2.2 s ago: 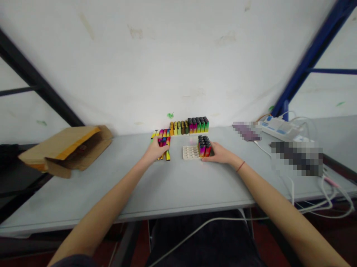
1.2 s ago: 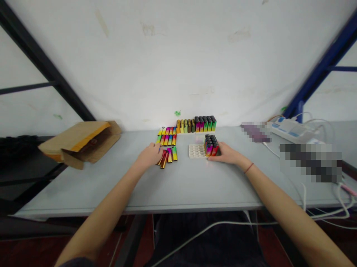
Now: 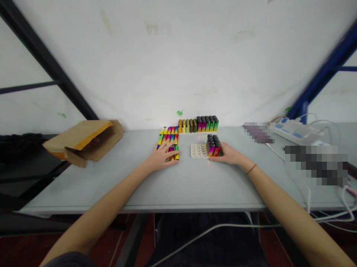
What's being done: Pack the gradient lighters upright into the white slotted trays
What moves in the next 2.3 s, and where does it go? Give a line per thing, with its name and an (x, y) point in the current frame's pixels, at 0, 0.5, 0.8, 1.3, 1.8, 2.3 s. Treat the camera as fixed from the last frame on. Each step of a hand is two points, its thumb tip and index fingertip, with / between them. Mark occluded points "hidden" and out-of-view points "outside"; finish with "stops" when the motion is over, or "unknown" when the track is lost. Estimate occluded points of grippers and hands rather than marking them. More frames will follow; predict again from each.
left hand: (177, 161)/(180, 152) (174, 160)/(177, 150) (183, 158)/(183, 139) (217, 150)/(213, 137) (215, 151)/(210, 138) (214, 148)/(210, 137)

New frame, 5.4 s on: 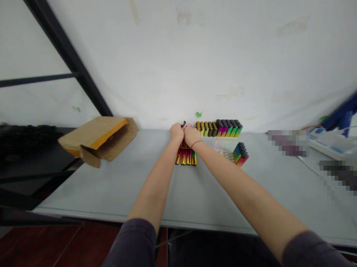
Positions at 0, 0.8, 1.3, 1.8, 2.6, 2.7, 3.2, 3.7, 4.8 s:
bunch of gradient lighters: (184, 128) (187, 133) (185, 133) (187, 133) (186, 134) (186, 134) (186, 133) (186, 134) (191, 134)
right hand: (188, 129)/(189, 130) (183, 137)/(187, 132) (185, 138)/(185, 135) (193, 132)/(192, 132) (182, 145)/(186, 141) (183, 149)/(187, 144) (187, 139)/(186, 137) (189, 137)/(189, 137) (229, 169)/(227, 154)

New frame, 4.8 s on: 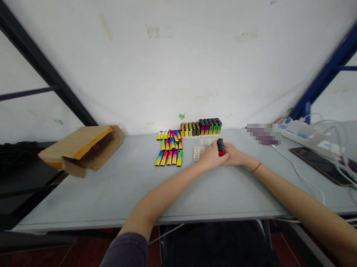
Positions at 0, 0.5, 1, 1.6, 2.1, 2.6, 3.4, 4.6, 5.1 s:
white slotted tray: (200, 154) (200, 154) (200, 154) (200, 154) (200, 154) (200, 154) (200, 154) (240, 141) (233, 137)
white slotted tray of gradient lighters: (211, 128) (211, 128) (211, 128) (211, 128) (211, 128) (211, 128) (211, 128) (216, 131) (216, 151)
bunch of gradient lighters: (221, 147) (219, 143) (217, 140) (165, 128) (166, 125) (171, 130) (172, 132) (170, 134) (170, 134)
left hand: (229, 156)/(223, 142) (220, 146)/(220, 139) (219, 139)/(220, 134) (173, 132)/(170, 131) (169, 131)/(168, 129) (175, 132)/(169, 129) (177, 125)/(175, 123) (221, 140)/(212, 123) (211, 164)/(207, 139)
right hand: (215, 165)/(213, 151) (214, 160)/(213, 149) (213, 160)/(212, 147) (211, 161)/(213, 148) (211, 161)/(213, 148) (210, 161)/(212, 148) (213, 160)/(211, 149) (243, 148)/(244, 142) (238, 141)/(234, 139)

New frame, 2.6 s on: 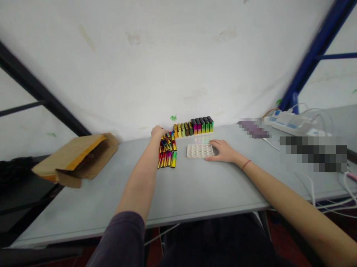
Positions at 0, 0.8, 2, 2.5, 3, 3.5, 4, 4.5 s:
white slotted tray: (200, 151) (200, 151) (230, 137) (225, 133) (202, 131) stops
white slotted tray of gradient lighters: (202, 126) (202, 126) (208, 129) (208, 149) (209, 155) (207, 148) stops
bunch of gradient lighters: hidden hidden hidden hidden (196, 156) (195, 148) (192, 146) (190, 144)
bunch of gradient lighters: hidden hidden hidden hidden (203, 155) (202, 148) stops
bunch of gradient lighters: hidden hidden hidden hidden (209, 155) (207, 147) stops
left hand: (169, 134)/(163, 132) (170, 128)/(168, 125) (214, 138)/(203, 122) (205, 162)/(199, 138) (205, 168)/(195, 140) (205, 160)/(199, 139) (198, 153)/(197, 141) (195, 148)/(192, 141)
right hand: (205, 160)/(206, 146) (208, 158)/(205, 148) (236, 143)/(237, 137) (230, 137)/(227, 135) (208, 133)/(207, 129) (221, 136)/(212, 138) (216, 162)/(210, 144) (215, 162)/(209, 145)

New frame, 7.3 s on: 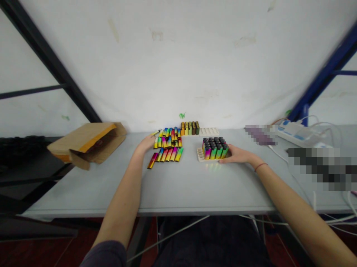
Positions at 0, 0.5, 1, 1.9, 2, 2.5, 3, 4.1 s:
bunch of gradient lighters: (207, 149) (207, 149) (207, 149) (204, 142) (203, 142) (201, 143) (201, 143) (164, 136)
gradient lighter: (152, 161) (152, 161) (157, 156) stops
left hand: (157, 136)/(159, 139) (161, 160)/(153, 157) (163, 153)/(158, 150) (211, 153)/(207, 139) (210, 154)/(206, 139) (205, 150)/(205, 143) (204, 149)/(203, 146) (169, 140)/(166, 139)

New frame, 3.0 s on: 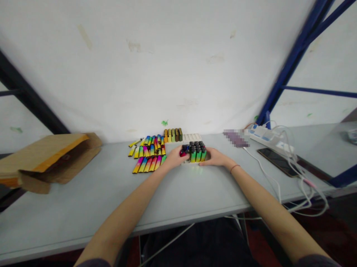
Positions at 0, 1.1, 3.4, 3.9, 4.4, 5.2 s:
bunch of gradient lighters: (185, 151) (146, 145) (147, 152) (147, 152) (147, 152) hidden
gradient lighter: hidden hidden (137, 188) (165, 160) hidden hidden
left hand: (187, 156)/(186, 153) (151, 150)/(148, 148) unknown
right hand: (198, 165)/(196, 153) (199, 165)/(197, 152) (128, 210)/(136, 196) (162, 163)/(165, 159) (162, 163)/(166, 156) (204, 169)/(203, 146)

